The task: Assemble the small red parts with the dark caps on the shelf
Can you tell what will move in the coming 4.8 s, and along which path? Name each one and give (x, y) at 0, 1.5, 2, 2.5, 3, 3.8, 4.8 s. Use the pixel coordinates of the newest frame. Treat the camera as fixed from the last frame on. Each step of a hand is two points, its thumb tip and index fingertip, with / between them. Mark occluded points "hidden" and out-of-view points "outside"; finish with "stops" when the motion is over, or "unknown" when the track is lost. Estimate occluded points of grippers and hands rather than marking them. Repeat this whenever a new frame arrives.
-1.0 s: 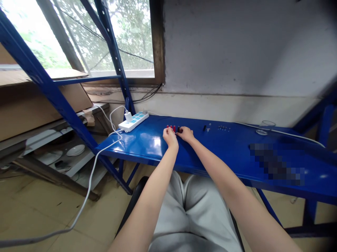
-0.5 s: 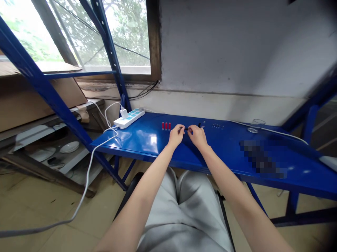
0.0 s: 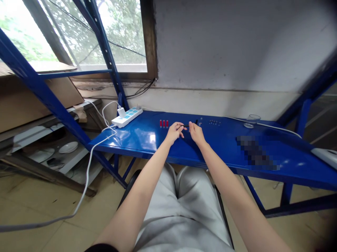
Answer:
small black pen-like part: (186, 127) (183, 124) (184, 127) (182, 127) (184, 124) (178, 124) (183, 127)
left hand: (183, 127)/(183, 126) (180, 124)/(181, 124) (182, 125)/(183, 126) (179, 123)/(179, 131) (183, 123)/(182, 125) (176, 120)/(176, 126) (182, 123)/(183, 127)
right hand: (191, 122)/(190, 131) (187, 124)/(187, 126) (189, 123)/(189, 131) (187, 124)/(187, 131) (189, 123)/(188, 130) (185, 128)/(185, 128) (183, 129)/(183, 130)

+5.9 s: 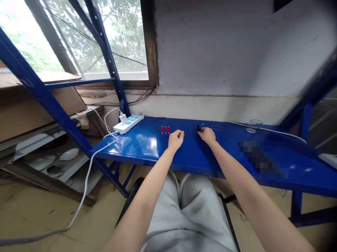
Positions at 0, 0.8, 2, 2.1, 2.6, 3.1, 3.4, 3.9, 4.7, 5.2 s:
small red pen-like part: (168, 130) (168, 130) (168, 130) (168, 130) (168, 130) (168, 130) (169, 130) (184, 120) (186, 130) (188, 131)
left hand: (183, 132)/(184, 137) (184, 133)/(184, 138) (182, 132)/(182, 137) (179, 131)/(181, 135) (161, 130)/(163, 131) (159, 130)/(162, 132) (160, 131)/(162, 132) (174, 127)/(174, 128) (184, 133)/(185, 131) (185, 132)/(185, 131)
right hand: (199, 133)/(200, 133) (200, 134)/(201, 133) (201, 135)/(203, 134) (203, 135)/(204, 134) (179, 136)/(178, 131) (167, 135)/(168, 131) (168, 133)/(168, 132) (184, 122)/(182, 118) (190, 132)/(185, 128) (193, 128)/(192, 134)

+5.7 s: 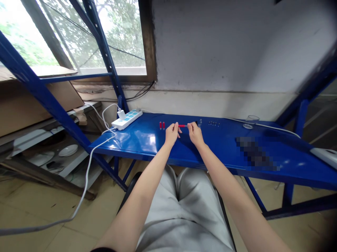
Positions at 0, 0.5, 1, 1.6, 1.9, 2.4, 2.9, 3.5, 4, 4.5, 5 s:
small red pen-like part: (183, 126) (179, 127) (175, 125) (181, 128) (182, 129) (199, 129) stops
clear plastic cap: hidden (185, 129) (184, 122) (183, 126) hidden hidden hidden hidden (200, 129) (200, 129) hidden
right hand: (189, 125)/(188, 129) (182, 130)/(181, 128) (186, 126)/(185, 125) (181, 131)/(180, 131) (180, 133)/(181, 134) (197, 133)/(198, 134) (196, 131)/(198, 132) (196, 131)/(198, 132) (200, 131)/(200, 133) (199, 131)/(200, 134) (202, 126)/(204, 125)

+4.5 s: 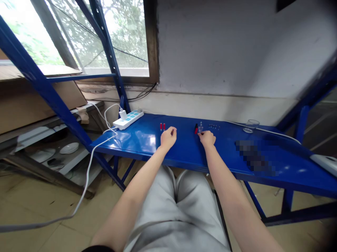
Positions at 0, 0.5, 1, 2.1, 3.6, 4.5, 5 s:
small red pen-like part: (164, 127) (164, 125) (164, 124) (182, 131) (181, 131) (175, 129) (176, 130)
clear plastic cap: hidden hidden hidden hidden (186, 132) (185, 131) (200, 131)
left hand: (174, 130)/(176, 131) (165, 133)/(164, 125) (166, 128)/(164, 123) (182, 129)/(182, 129) (182, 131)/(182, 130) (178, 128)/(176, 127) (179, 130)/(177, 128)
right hand: (199, 133)/(200, 136) (202, 128)/(204, 127) (196, 129)/(196, 129) (188, 130)/(186, 131) (185, 133)/(184, 132) (187, 135)/(187, 135) (201, 136)/(201, 135)

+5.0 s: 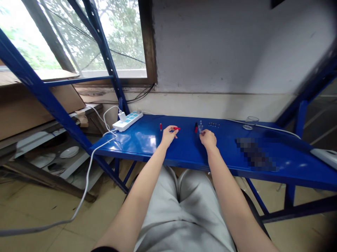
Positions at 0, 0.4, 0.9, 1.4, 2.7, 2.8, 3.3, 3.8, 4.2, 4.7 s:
small red pen-like part: (176, 130) (177, 129) (180, 131) (195, 130) stops
small red pen-like part: (161, 127) (161, 127) (161, 127) (161, 127) hidden hidden (171, 124) (177, 132) stops
clear plastic cap: hidden hidden hidden hidden hidden hidden (174, 124) (182, 133) stops
left hand: (178, 130)/(177, 128) (179, 130)/(178, 129) (183, 132)/(182, 131) (196, 134)/(196, 133) (165, 125)/(162, 122) (164, 126)/(161, 126) (168, 121)/(171, 126) (176, 126)/(178, 131) stops
right hand: (201, 135)/(201, 134) (201, 133)/(202, 135) (201, 134)/(201, 135) (209, 129)/(209, 126) (206, 127)/(205, 126) (205, 127)/(204, 126) (194, 130)/(192, 128) (183, 133)/(184, 136) (183, 134)/(183, 138) (183, 134)/(182, 132)

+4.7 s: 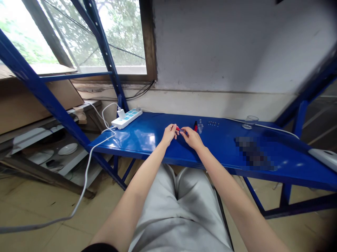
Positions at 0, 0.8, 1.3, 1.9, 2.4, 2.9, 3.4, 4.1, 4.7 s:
small red pen-like part: (178, 130) (175, 125) (194, 131) (195, 131) (195, 131) (192, 129) (192, 129) stops
clear plastic cap: (182, 131) (191, 124) (201, 131) (201, 132) (200, 132) hidden hidden hidden hidden
left hand: (177, 123)/(178, 128) (178, 127)/(177, 127) (197, 133)/(194, 133) (196, 135)/(194, 130) (194, 133)/(194, 133) (187, 128)/(187, 128) (189, 128)/(190, 127) stops
right hand: (182, 133)/(181, 130) (192, 129)/(193, 129) (201, 134)/(201, 135) (200, 135)/(201, 136) (201, 134)/(202, 136) (194, 135)/(195, 136) (194, 136)/(195, 137) (191, 134)/(192, 135) (191, 134)/(192, 136)

